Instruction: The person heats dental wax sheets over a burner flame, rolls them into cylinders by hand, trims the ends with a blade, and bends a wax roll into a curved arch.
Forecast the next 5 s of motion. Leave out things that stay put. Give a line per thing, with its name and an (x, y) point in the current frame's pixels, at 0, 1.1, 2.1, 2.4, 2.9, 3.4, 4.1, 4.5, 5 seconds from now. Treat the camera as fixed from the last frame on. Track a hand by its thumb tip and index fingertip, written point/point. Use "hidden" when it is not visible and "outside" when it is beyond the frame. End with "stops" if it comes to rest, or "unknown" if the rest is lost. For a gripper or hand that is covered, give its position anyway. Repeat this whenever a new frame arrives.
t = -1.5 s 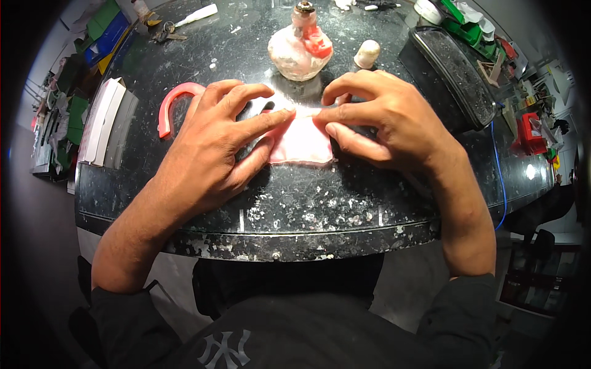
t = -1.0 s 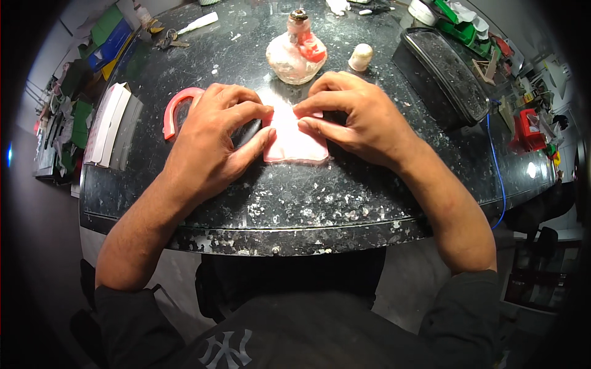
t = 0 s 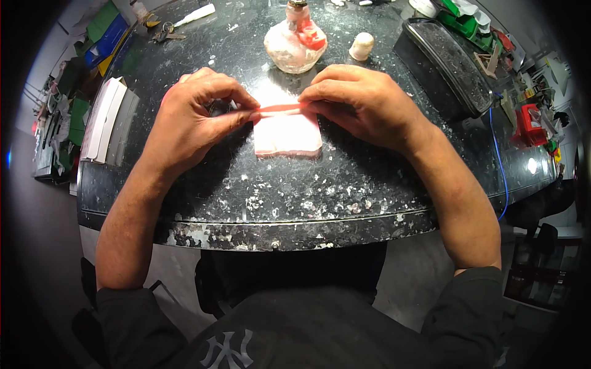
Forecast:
left hand: (254, 121)/(248, 106) (272, 121)/(269, 112) (253, 119)/(250, 113) (258, 140)/(251, 119) (264, 151)/(256, 110) (267, 159)/(259, 115) (268, 154)/(270, 108) (268, 156)/(273, 112) (268, 154)/(279, 103)
right hand: (314, 110)/(309, 100) (294, 118)/(291, 106) (293, 110)/(292, 102) (304, 109)/(303, 103) (322, 110)/(320, 109) (320, 118)/(318, 109) (320, 120)/(309, 105) (315, 137)/(295, 122) (323, 127)/(308, 114)

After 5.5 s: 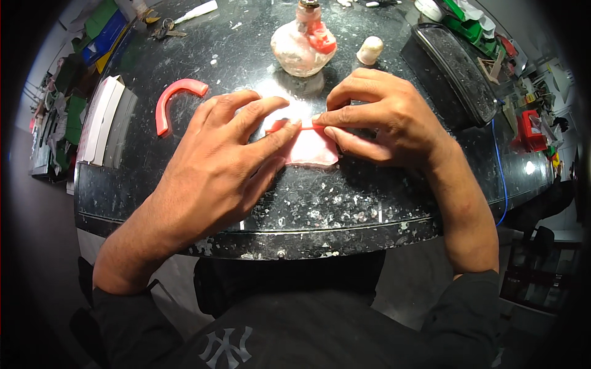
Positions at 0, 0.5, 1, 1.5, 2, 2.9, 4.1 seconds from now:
pink dental wax sheet: (307, 145) (302, 144) (303, 145) (303, 145) (301, 146) (300, 137) (299, 133)
left hand: (266, 161)/(303, 124) (266, 166)/(276, 125) (269, 166)/(276, 118) (285, 179)/(285, 110) (270, 141)/(275, 116) (280, 128)/(283, 114) (257, 122)/(267, 114)
right hand: (333, 135)/(326, 126) (336, 133)/(332, 126) (322, 129)/(323, 115) (315, 123)/(320, 109) (316, 133)/(313, 114) (313, 126)/(309, 110) (335, 131)/(328, 119)

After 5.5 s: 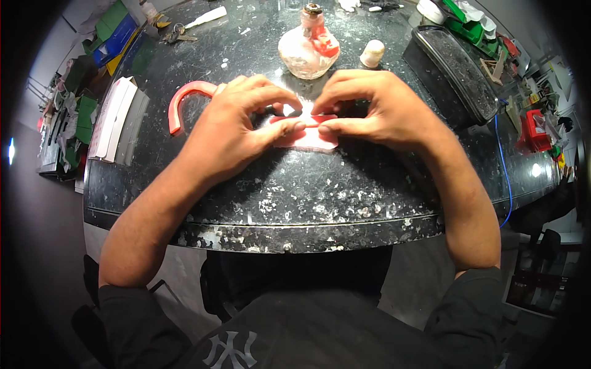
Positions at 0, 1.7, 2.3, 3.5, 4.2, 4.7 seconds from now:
pink dental wax sheet: (306, 133) (302, 129) (315, 96) (327, 123) outside outside
left hand: (294, 127)/(289, 113) (293, 125)/(297, 115) (307, 90)/(293, 91) (312, 105)/(308, 100) (263, 41)/(240, 83) (256, 55)/(246, 21)
right hand: (323, 133)/(318, 112) (311, 123)/(310, 109) (319, 107)/(314, 105) (330, 110)/(319, 91) (389, 4)/outside outside

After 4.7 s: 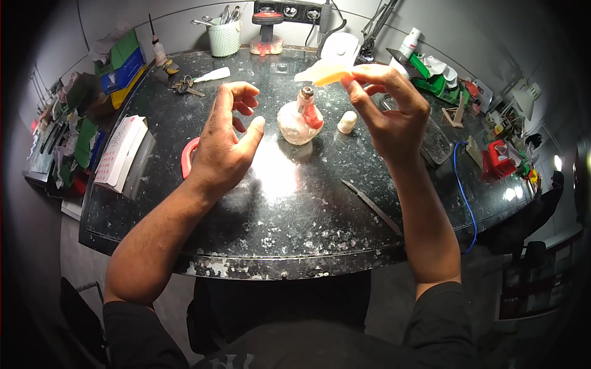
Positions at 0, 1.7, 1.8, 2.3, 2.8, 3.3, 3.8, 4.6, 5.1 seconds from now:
pink dental wax sheet: (323, 74) (309, 81) (309, 81) (305, 84) (311, 84) (320, 81) (323, 76) (309, 83) (310, 82)
left hand: (260, 124)/(256, 94) (269, 128)/(267, 105) (269, 129)/(268, 107) unknown
right hand: (347, 83)/(351, 73) (329, 89)/(333, 80) (327, 89)/(331, 80) (322, 90)/(325, 82) (330, 91)/(332, 83) (338, 89)/(344, 80) (343, 86)/(348, 78) (325, 88)/(329, 80) (328, 89)/(334, 80)

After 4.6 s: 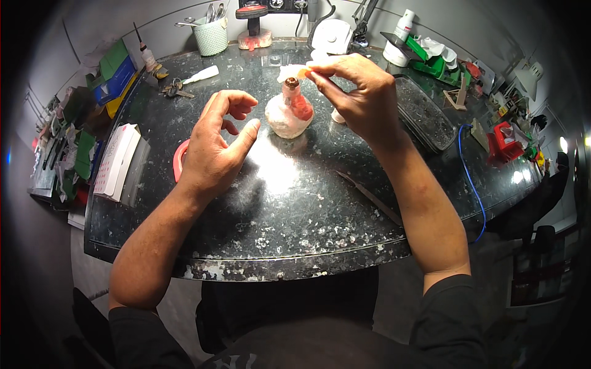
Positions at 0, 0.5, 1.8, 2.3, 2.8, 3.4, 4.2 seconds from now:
pink dental wax sheet: (294, 72) (291, 71) (318, 174) (292, 167) stops
right hand: (311, 75)/(314, 67) (312, 76)/(317, 66) (336, 159)/(330, 149) (317, 159)/(310, 151) (316, 165)/(313, 158) (311, 170)/(305, 160) (307, 172)/(305, 161)

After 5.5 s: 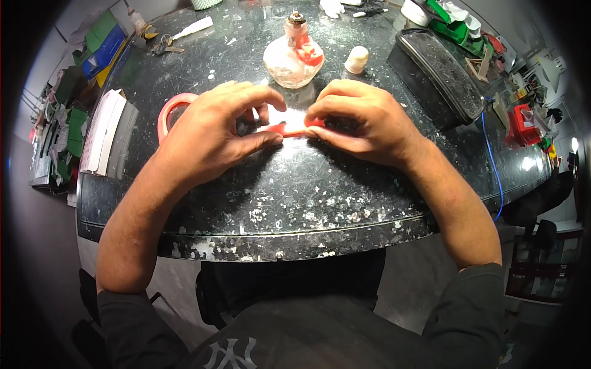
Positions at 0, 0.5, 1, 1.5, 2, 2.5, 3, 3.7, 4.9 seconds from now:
pink dental wax sheet: (295, 130) (288, 124) (297, 126) (290, 124) (288, 131) (295, 132) (286, 138) (288, 140) (299, 138)
metal scalpel: hidden hidden hidden hidden hidden (378, 143) (335, 158) (322, 160) (387, 159)
left hand: (276, 140)/(269, 126) (267, 133)/(273, 113) (287, 139)/(288, 126) (259, 130)/(259, 121) (262, 148)/(257, 129) (297, 148)/(289, 126) (304, 145)/(298, 129) (305, 144)/(299, 131) (311, 148)/(311, 131)
right hand: (314, 133)/(316, 122) (309, 129)/(308, 115) (310, 133)/(315, 125) (317, 126)/(319, 117) (330, 131)/(314, 101) (385, 144)/(391, 140) (347, 190)/(337, 145) (328, 194)/(321, 146) (375, 160)/(374, 115)

